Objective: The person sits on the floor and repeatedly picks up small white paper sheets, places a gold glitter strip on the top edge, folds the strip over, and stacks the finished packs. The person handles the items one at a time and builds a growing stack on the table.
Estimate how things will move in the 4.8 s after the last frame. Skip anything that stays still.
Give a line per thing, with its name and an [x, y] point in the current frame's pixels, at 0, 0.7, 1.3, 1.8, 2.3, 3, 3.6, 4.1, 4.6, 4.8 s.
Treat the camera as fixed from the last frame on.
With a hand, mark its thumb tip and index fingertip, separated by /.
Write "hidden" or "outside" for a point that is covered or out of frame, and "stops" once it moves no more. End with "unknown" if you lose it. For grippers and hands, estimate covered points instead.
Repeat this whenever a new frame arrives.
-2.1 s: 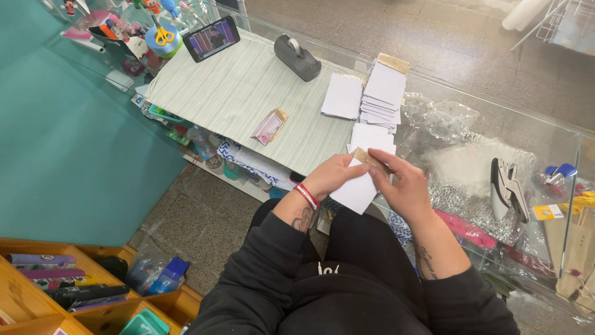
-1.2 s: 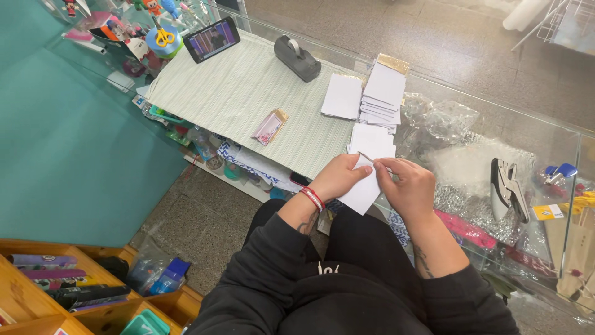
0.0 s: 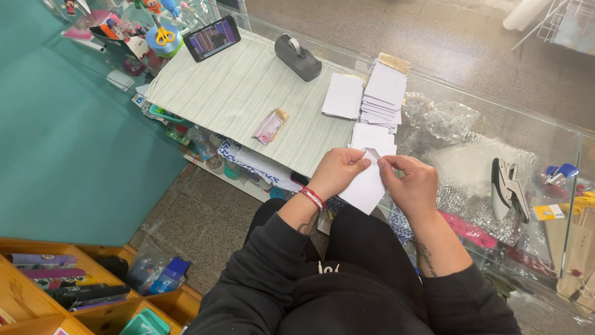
white paper sheets: [365, 186] [367, 185] [385, 157] [368, 141] stops
gold glitter strip: [374, 155] [389, 151] [428, 155] [403, 153] [390, 157] [383, 168] stops
left hand: [365, 162]/[367, 161] [365, 161]/[364, 159] [370, 143]/[370, 128] [412, 162]/[398, 149] [396, 160]/[388, 153] [394, 169]/[390, 155] stops
right hand: [384, 161]/[382, 163] [401, 154]/[401, 153] [433, 154]/[431, 153] [412, 158]/[413, 153] [402, 159]/[399, 154] [390, 167]/[388, 166] [389, 167]/[387, 167] [395, 165]/[388, 166] stops

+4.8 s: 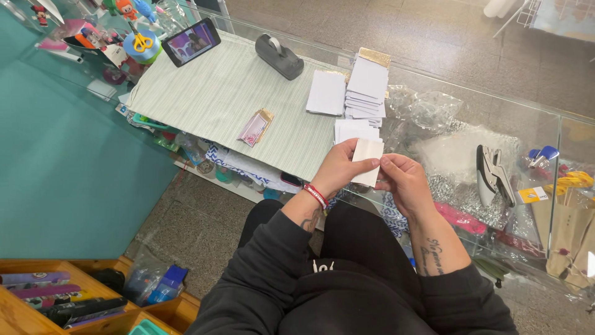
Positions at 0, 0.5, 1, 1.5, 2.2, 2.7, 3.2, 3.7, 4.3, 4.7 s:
gold glitter strip: [367, 162] [365, 162] [366, 163] [366, 162] [313, 140] [236, 107] [262, 119] [259, 123] [256, 127] [256, 127]
left hand: [378, 163]/[373, 149] [377, 161]/[373, 150] [378, 163]/[374, 153] [375, 161]/[372, 151] [313, 127]/[321, 130] [238, 110]/[231, 102] [268, 130]/[257, 115] [274, 125]/[260, 103] [327, 117]/[328, 112] [325, 113]/[327, 116]
right hand: [382, 159]/[376, 161] [376, 164]/[371, 164] [371, 162]/[365, 165] [372, 162]/[368, 165] [414, 162]/[420, 164] [392, 158]/[389, 156] [387, 161]/[385, 159] stops

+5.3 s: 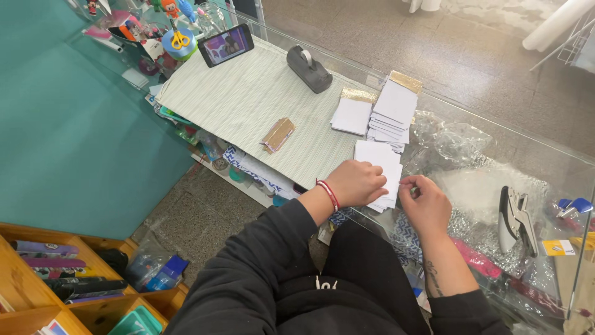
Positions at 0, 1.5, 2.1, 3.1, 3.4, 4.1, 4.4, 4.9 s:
loose white paper sheets: [381, 166] [364, 170] stops
small white paper pad: [351, 114] [341, 103] [378, 172] [375, 174] [374, 177] [354, 218] [354, 220] [337, 202]
gold glitter strip: [358, 95] [362, 94] [406, 169] hidden hidden hidden hidden [358, 176]
white paper sheets: hidden hidden hidden hidden [392, 182] [373, 196] [391, 184] [399, 169]
left hand: [385, 190]/[376, 184] [323, 111]/[323, 110] [357, 168]/[357, 167] [363, 173]/[364, 172] [362, 179]/[360, 176] [358, 188]/[355, 197] [368, 196]/[368, 202] [339, 181]/[336, 187]
right hand: [403, 188]/[402, 187] [408, 184]/[409, 181] [396, 176]/[408, 156] [362, 198]/[377, 164] [369, 189]/[387, 161] [367, 196]/[373, 200] [370, 180]/[382, 183] [398, 168]/[402, 164]

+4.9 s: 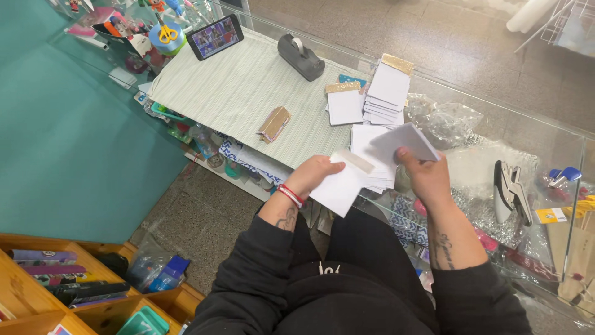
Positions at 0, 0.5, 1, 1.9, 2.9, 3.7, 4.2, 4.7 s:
small white paper pad: [338, 187] [332, 160] [350, 173] [352, 187] [353, 189] [372, 163] [373, 161] [364, 157]
gold glitter strip: [358, 161] [335, 131] [369, 154] [362, 155] [366, 163] [391, 142] [384, 142] [381, 140]
white paper sheets: [403, 144] [374, 156] [370, 138] stops
left hand: [339, 167]/[337, 173] [329, 143]/[330, 145] [356, 159]/[364, 161] [362, 159]/[363, 171] [360, 164]/[359, 170] [365, 166]/[368, 161] [366, 160]/[368, 155] [358, 156]/[357, 154]
right hand: [398, 149]/[401, 145] [394, 154]/[376, 133] [358, 168]/[371, 137] [363, 169]/[365, 145] [364, 170]/[369, 159] [394, 153]/[399, 139] [392, 153]/[388, 143] [369, 179]/[381, 141]

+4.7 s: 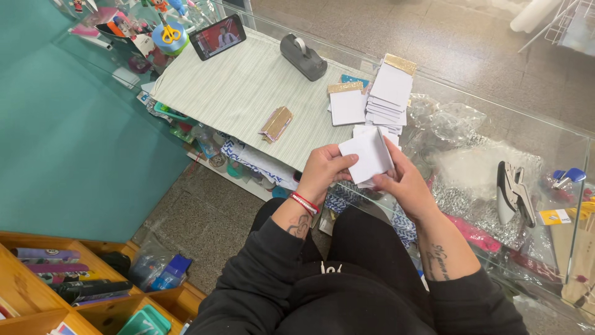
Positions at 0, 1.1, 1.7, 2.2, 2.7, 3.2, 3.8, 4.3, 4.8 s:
small white paper pad: [365, 157] [383, 166] [421, 149] [450, 144] [446, 149] [416, 170] [374, 184] stops
gold glitter strip: [382, 140] [360, 167] [390, 160] [393, 158] [396, 155] [400, 152] [384, 150] [383, 153] [385, 156]
white paper sheets: hidden [358, 198] [361, 200] [374, 154] [383, 152] [377, 135] stops
left hand: [359, 156]/[358, 153] [367, 175]/[369, 178] [367, 185]/[366, 186] [371, 149]/[363, 121] [374, 142]/[365, 116] [398, 138]/[401, 161] [380, 155]/[377, 163] [381, 158]/[378, 167] [382, 160]/[378, 167]
right hand: [370, 178]/[383, 141] [375, 175]/[381, 172] [402, 154]/[408, 158] [425, 151]/[427, 155] [425, 155]/[427, 158] [405, 162]/[403, 160] [397, 163]/[393, 157] [392, 165]/[391, 160] [389, 167]/[394, 155]

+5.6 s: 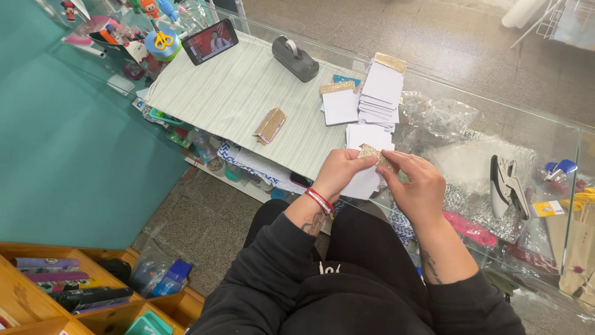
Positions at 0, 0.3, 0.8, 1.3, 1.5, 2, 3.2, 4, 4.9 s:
small white paper pad: [362, 182] [362, 183] [365, 184] [361, 170] [360, 167] [365, 150] [365, 150] [365, 150] hidden
gold glitter strip: [376, 156] [375, 156] [377, 156] [367, 146] [359, 138] [301, 113] [270, 124] stops
white notepad with gold glitter top: [339, 103] [339, 103] [339, 103] [339, 103] [339, 103] [339, 103] [340, 103] [331, 113] [357, 149]
left hand: [374, 160]/[371, 167] [372, 161]/[368, 167] [381, 162]/[377, 167] [363, 148]/[362, 153] [351, 145]/[348, 147] [282, 117]/[291, 120] [334, 128]/[334, 113] [311, 131]/[314, 130] [347, 159]/[345, 161]
right hand: [380, 167]/[384, 156] [379, 167]/[384, 154] [382, 162]/[385, 162] [411, 167]/[413, 164] [404, 163]/[402, 157] [382, 150]/[389, 143] [387, 152]/[387, 149] [363, 157]/[379, 131] [360, 154]/[371, 126]

